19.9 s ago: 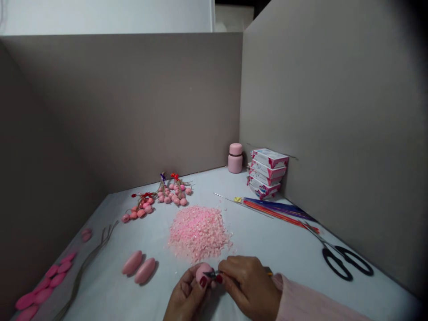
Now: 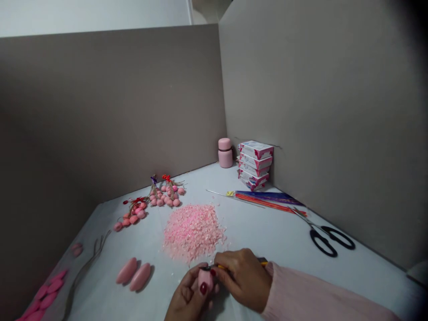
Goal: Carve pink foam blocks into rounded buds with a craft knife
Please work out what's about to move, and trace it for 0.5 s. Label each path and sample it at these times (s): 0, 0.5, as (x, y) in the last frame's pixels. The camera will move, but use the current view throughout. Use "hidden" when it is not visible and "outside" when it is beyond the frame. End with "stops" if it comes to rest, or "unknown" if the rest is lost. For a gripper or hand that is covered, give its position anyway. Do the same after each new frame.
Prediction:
pink foam bud: (205, 280) (198, 275)

